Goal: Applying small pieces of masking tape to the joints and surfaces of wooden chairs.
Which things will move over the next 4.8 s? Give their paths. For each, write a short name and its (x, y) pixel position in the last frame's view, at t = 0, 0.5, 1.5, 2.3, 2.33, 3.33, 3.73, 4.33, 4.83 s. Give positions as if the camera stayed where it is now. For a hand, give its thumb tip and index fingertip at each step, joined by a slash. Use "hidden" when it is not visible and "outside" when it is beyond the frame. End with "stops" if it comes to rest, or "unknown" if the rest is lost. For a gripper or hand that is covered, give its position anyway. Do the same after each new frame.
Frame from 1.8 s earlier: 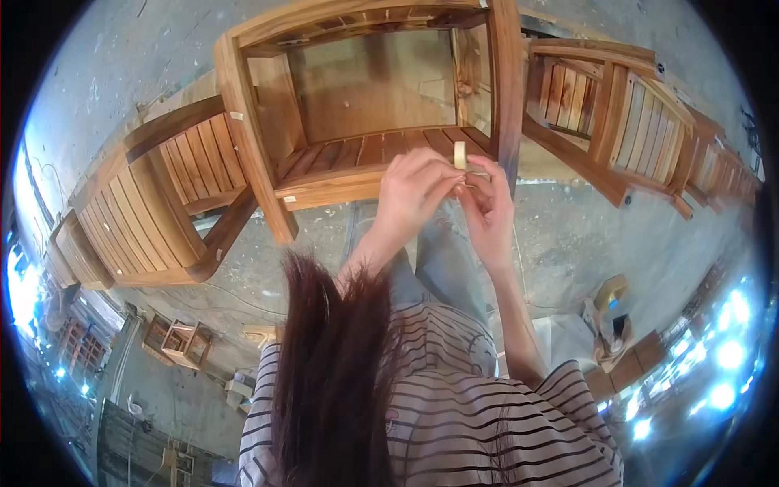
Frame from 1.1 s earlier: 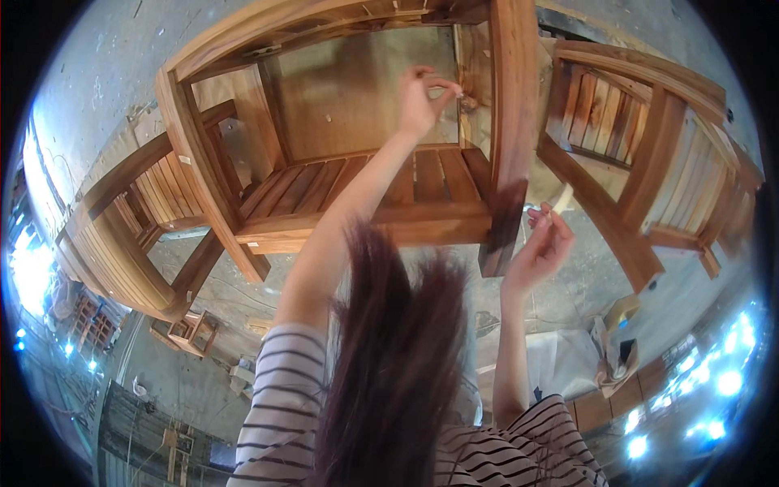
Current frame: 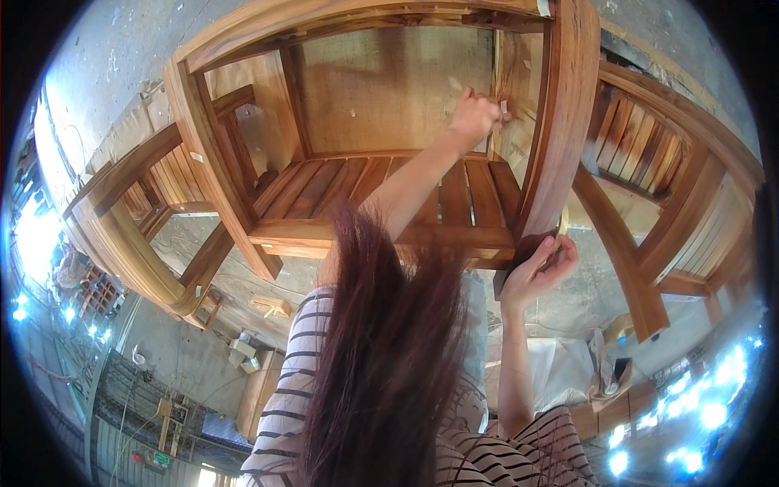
slatted wooden stool: (389, 131) (389, 131) (389, 131) (389, 131) (389, 131) (389, 131) (389, 131) (389, 131) (392, 112)
masking tape roll: (564, 224) hidden hidden (579, 227) (578, 232) (408, 335) (432, 340) (407, 264) (371, 238)
left hand: (500, 123)/(501, 121) (503, 123)/(497, 122) (503, 125)/(505, 122) (492, 121)/(480, 105) (494, 123)/(482, 108) (412, 356)/(409, 351) (419, 342)/(420, 338) (219, 125)/(199, 122) (225, 198)/(245, 173)
right hand: (549, 240)/(560, 236) (560, 233)/(569, 232) (555, 233)/(565, 230) (578, 249)/(585, 241) (576, 251)/(585, 242) (420, 349)/(420, 336) (431, 353)/(435, 349) (404, 278)/(412, 266) (218, 131)/(254, 104)

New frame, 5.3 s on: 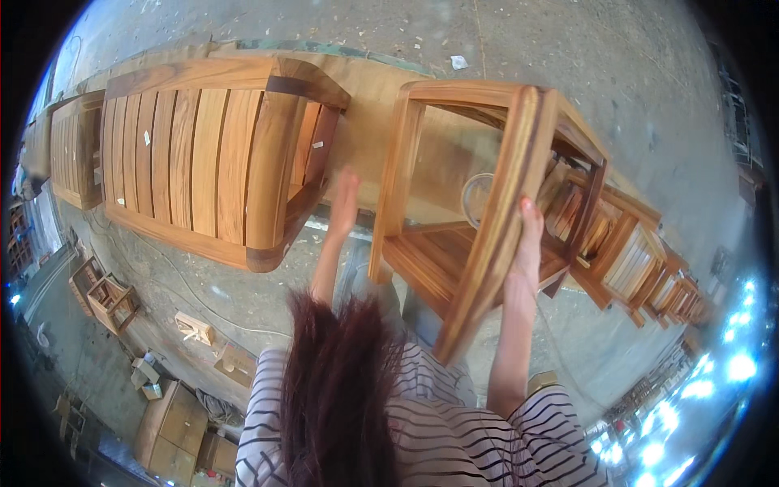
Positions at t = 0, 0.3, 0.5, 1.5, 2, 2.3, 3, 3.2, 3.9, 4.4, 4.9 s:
slatted wooden stool: (481, 201) (497, 217) (499, 213) (482, 222) stops
masking tape roll: (482, 201) (559, 224) (558, 219) (547, 274) (558, 304) (552, 311) (550, 311) (549, 310) (552, 312) (554, 348) (505, 375)
small masking tape piece: hidden hidden hidden hidden hidden hidden (569, 281) (522, 334) (515, 321) (529, 341) (519, 338)
left hand: (350, 175)/(347, 165) (344, 195)/(376, 182) (351, 219)/(382, 190) (612, 211)/(628, 186) (537, 379)/(557, 359) (583, 205)/(608, 168) (555, 309)/(568, 273) (519, 338)/(520, 335) (510, 317)/(513, 300) (524, 339)/(533, 317) (497, 388)/(500, 383)
right hand: (519, 198)/(519, 199) (627, 230)/(587, 202) (624, 224)/(591, 205) (570, 271)/(561, 262) (577, 305)/(573, 298) (569, 313)/(568, 308) (567, 313)/(566, 306) (566, 311)/(565, 303) (568, 314)/(568, 305) (555, 353)/(561, 340) (498, 391)/(524, 359)

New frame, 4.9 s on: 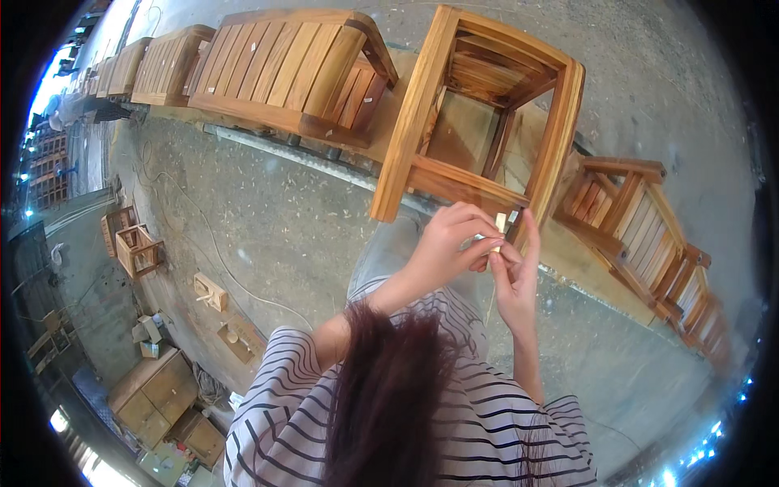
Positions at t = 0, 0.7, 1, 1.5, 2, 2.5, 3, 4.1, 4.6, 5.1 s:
slatted wooden stool: (481, 128) (481, 128) (481, 128) (465, 111) (490, 153) (491, 153) (470, 155) stops
masking tape roll: (499, 229) (459, 140) (474, 102) (490, 106) (545, 176) (558, 195) (531, 190) (571, 196) (540, 257) (487, 252)
left hand: (493, 246)/(494, 236) (404, 121)/(407, 122) (374, 114)/(373, 107) (445, 127)/(441, 108) (415, 106)/(405, 94) (388, 85)/(390, 97) (419, 77)/(400, 69) (534, 105)/(522, 97) (538, 111)/(525, 107) (485, 259)/(490, 250)
right hand: (495, 254)/(518, 216) (448, 171)/(454, 165) (471, 106)/(476, 104) (537, 79)/(516, 92) (601, 173)/(570, 168) (590, 197)/(575, 188) (554, 192)/(546, 192) (576, 200)/(576, 197) (543, 264)/(546, 257) (483, 262)/(489, 251)

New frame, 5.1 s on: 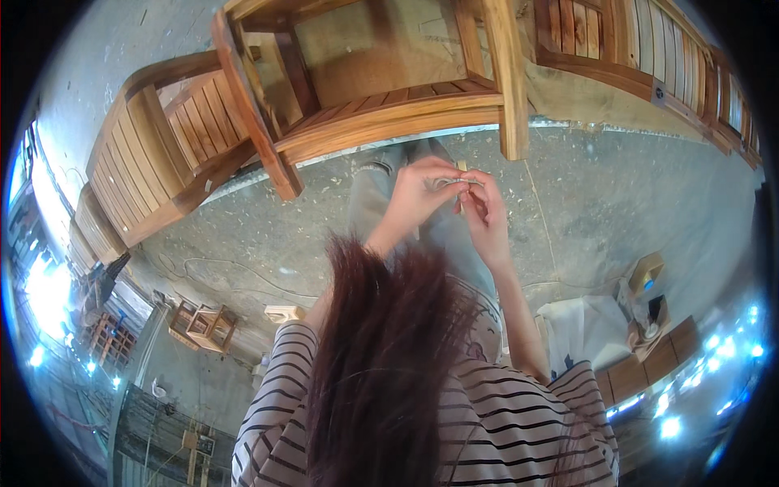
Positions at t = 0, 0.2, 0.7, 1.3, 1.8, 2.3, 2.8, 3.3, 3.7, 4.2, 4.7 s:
masking tape roll: (461, 178) (442, 188) (402, 228) (411, 264) (448, 247) (485, 240) (512, 233) (515, 215) (518, 216) (518, 206) (538, 217)
small masking tape piece: hidden hidden hidden (308, 182) (313, 159) (302, 150) stops
left hand: (463, 189)/(464, 173) (440, 196)/(439, 188) (395, 206)/(393, 202) (321, 174)/(316, 167) (324, 155)/(323, 152) (311, 144)/(304, 145) (297, 152)/(287, 172) (312, 142)/(306, 161) (516, 212)/(521, 202) (515, 174)/(514, 171) (501, 92)/(479, 47)
right hand: (463, 193)/(463, 174) (441, 203)/(448, 179) (404, 213)/(407, 211) (410, 257)/(411, 257) (447, 242)/(447, 243) (487, 238)/(486, 238) (514, 232)/(513, 231) (518, 223)/(516, 207) (520, 217)/(521, 197) (522, 207)/(521, 205) (541, 217)/(537, 217)

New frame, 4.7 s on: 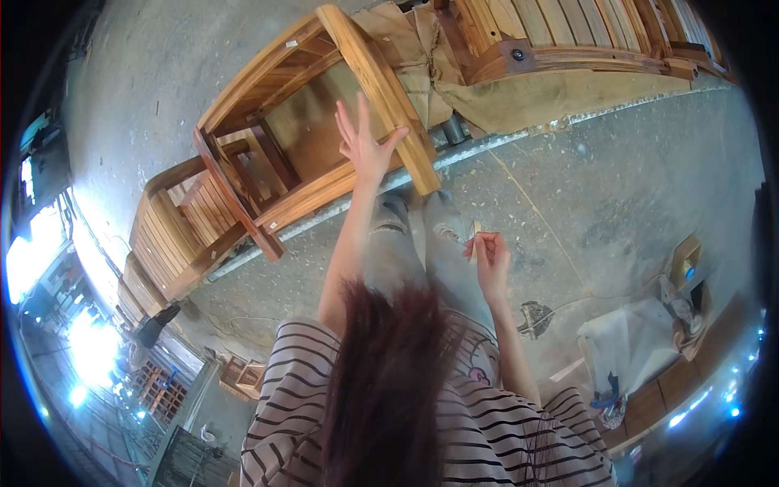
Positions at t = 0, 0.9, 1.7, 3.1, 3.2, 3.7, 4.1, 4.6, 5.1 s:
slatted wooden stool: (310, 131) (310, 131) (313, 135) (232, 94) (263, 88) (255, 122) (275, 155) stops
masking tape roll: (476, 240) (458, 126) hidden hidden hidden (402, 75) (355, 136) (312, 203) (276, 195)
left hand: (407, 134)/(370, 104) (320, 182)/(291, 175) (222, 184)/(232, 183) (157, 163)/(146, 173) (199, 119)/(154, 119) (296, 158)/(277, 133) (336, 213)/(319, 189) (326, 233)/(310, 222) (273, 218)/(262, 217)
right hand: (478, 238)/(476, 240) (442, 126)/(457, 121) (408, 44)/(432, 48) outside outside (410, 71)/(411, 61) (369, 160)/(364, 140) (333, 243)/(316, 220) (298, 226)/(296, 220)

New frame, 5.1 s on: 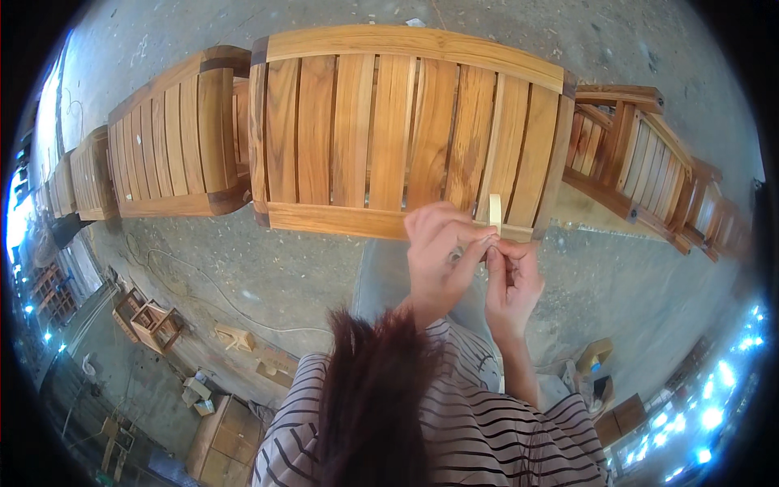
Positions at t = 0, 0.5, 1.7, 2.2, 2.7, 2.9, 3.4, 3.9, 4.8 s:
masking tape roll: (494, 215) (535, 247) (547, 296) (545, 288) (516, 298) (503, 298) (457, 315) (438, 307) hidden
small masking tape piece: hidden hidden hidden hidden (520, 184) (519, 183) (524, 189) (530, 196) (530, 196)
left hand: (485, 237)/(483, 232) (472, 134)/(468, 122) (537, 313)/(545, 291) (542, 301)/(542, 299) (522, 190)/(515, 174) (521, 170)/(509, 129) (455, 320)/(457, 312) (434, 309)/(433, 308) (476, 133)/(467, 41)
right hand: (487, 253)/(491, 247) (531, 272)/(534, 266) (540, 313)/(550, 293) (537, 306)/(539, 300) (516, 308)/(514, 304) (502, 306)/(502, 301) (455, 320)/(460, 307) (441, 312)/(441, 308) (526, 201)/(555, 194)

